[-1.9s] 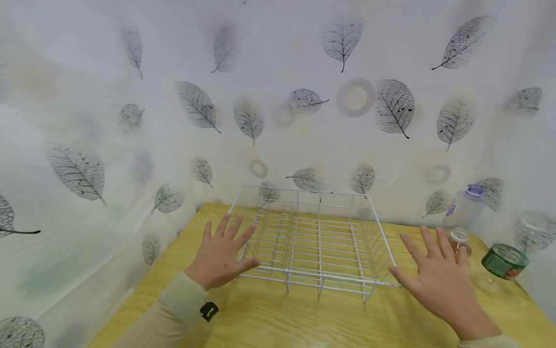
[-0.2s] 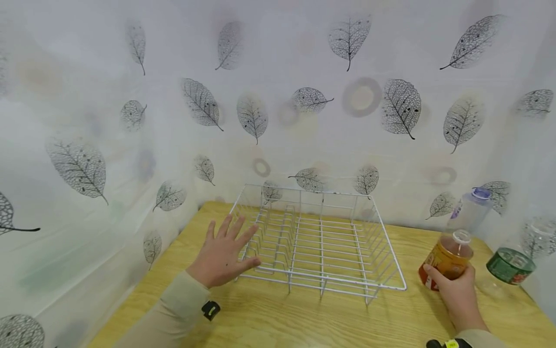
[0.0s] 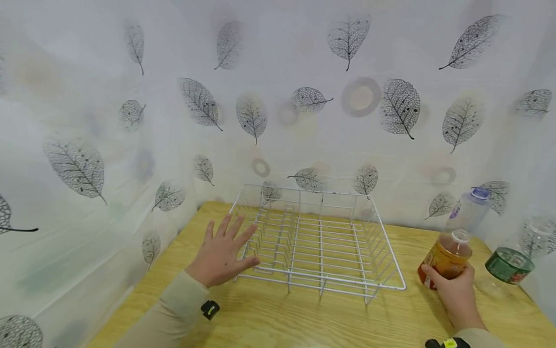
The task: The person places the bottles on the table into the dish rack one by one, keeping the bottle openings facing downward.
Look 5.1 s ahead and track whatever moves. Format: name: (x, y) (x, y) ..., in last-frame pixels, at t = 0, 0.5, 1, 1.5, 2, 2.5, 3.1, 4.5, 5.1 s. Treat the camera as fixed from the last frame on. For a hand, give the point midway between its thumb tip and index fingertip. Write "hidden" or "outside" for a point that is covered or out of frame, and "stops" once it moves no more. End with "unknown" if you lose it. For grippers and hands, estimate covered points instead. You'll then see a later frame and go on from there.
iced tea bottle with red and yellow label: (445, 262) (442, 259) (433, 239) (369, 228) (320, 238) (316, 239) (318, 242) (325, 224) (334, 227)
left hand: (257, 243) (257, 242) (262, 233) (282, 226) (315, 237) (317, 242) (317, 244) (320, 232) (329, 238)
right hand: (445, 260) (442, 258) (432, 240) (377, 233) (334, 239) (328, 241) (329, 244) (353, 208) (344, 213)

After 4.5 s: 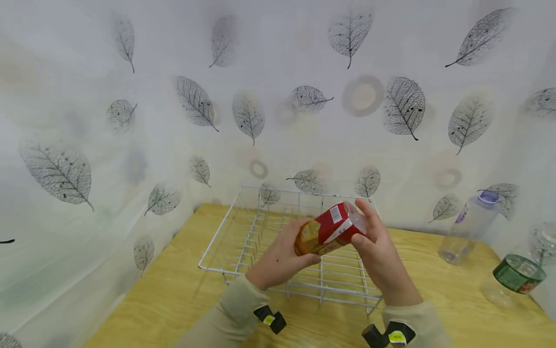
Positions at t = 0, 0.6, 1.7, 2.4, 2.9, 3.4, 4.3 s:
iced tea bottle with red and yellow label: (325, 232) (335, 235) (354, 232) (343, 206) (322, 196) (315, 197) (311, 197)
left hand: (320, 239) (329, 245) (228, 224) (221, 229) stops
right hand: (354, 214) (345, 220) (364, 215) (350, 190) (327, 178) (320, 179) (321, 181)

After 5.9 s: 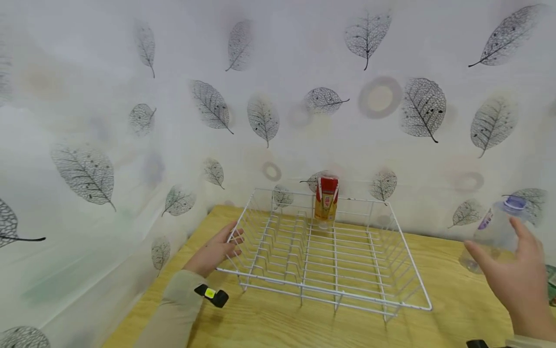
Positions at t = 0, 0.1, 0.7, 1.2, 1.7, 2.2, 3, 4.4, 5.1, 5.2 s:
clear water bottle with green label: (551, 283) (551, 283) (551, 283) (542, 284) (535, 281) (509, 265) (434, 238) (333, 250) stops
left hand: (235, 232) (236, 232) (236, 233) (236, 232) (235, 231) (238, 230) (243, 219) (321, 250) stops
right hand: (496, 227) (513, 234) unknown

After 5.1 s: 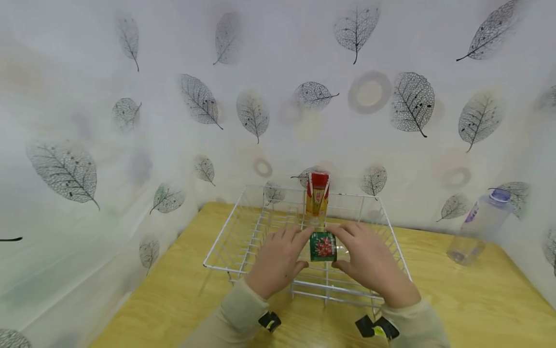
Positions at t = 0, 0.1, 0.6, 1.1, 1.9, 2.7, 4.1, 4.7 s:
clear water bottle with green label: (321, 246) (321, 246) (320, 244) (316, 235) (331, 242) (333, 242) (359, 200) (349, 191)
left hand: (312, 248) (313, 247) (311, 246) (308, 238) (325, 249) (323, 247) (238, 222) (224, 228)
right hand: (329, 247) (330, 247) (331, 239) (357, 213) (352, 212) (344, 219) (365, 176) (354, 170)

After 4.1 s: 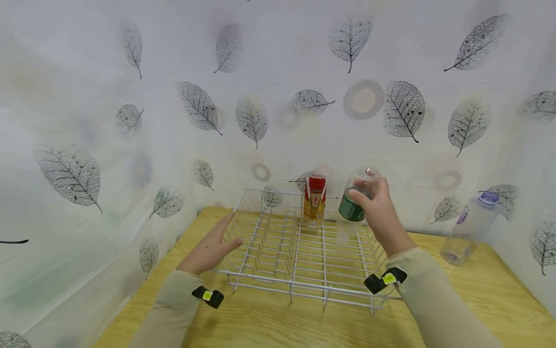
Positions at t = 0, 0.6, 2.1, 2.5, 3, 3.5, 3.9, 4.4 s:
clear water bottle with green label: (355, 202) (345, 194) (337, 193) stops
left hand: (238, 224) (224, 231) stops
right hand: (361, 179) (350, 174) (350, 178) (363, 175) (401, 182) (449, 203) (487, 225) (486, 241)

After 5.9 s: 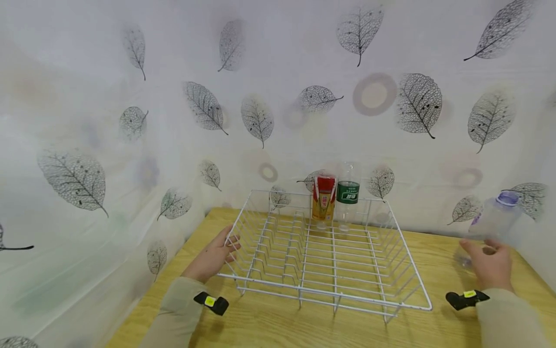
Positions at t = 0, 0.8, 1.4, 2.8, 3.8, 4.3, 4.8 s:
translucent bottle with purple neck: (488, 229) (478, 212) (427, 197) (328, 245) (324, 254) (329, 241) (334, 235)
left hand: (232, 234) (231, 234) (230, 231) (317, 246) (316, 254) (311, 245) (315, 241)
right hand: (479, 240) (466, 223) (431, 214) (343, 248) (330, 253) (365, 216) (370, 214)

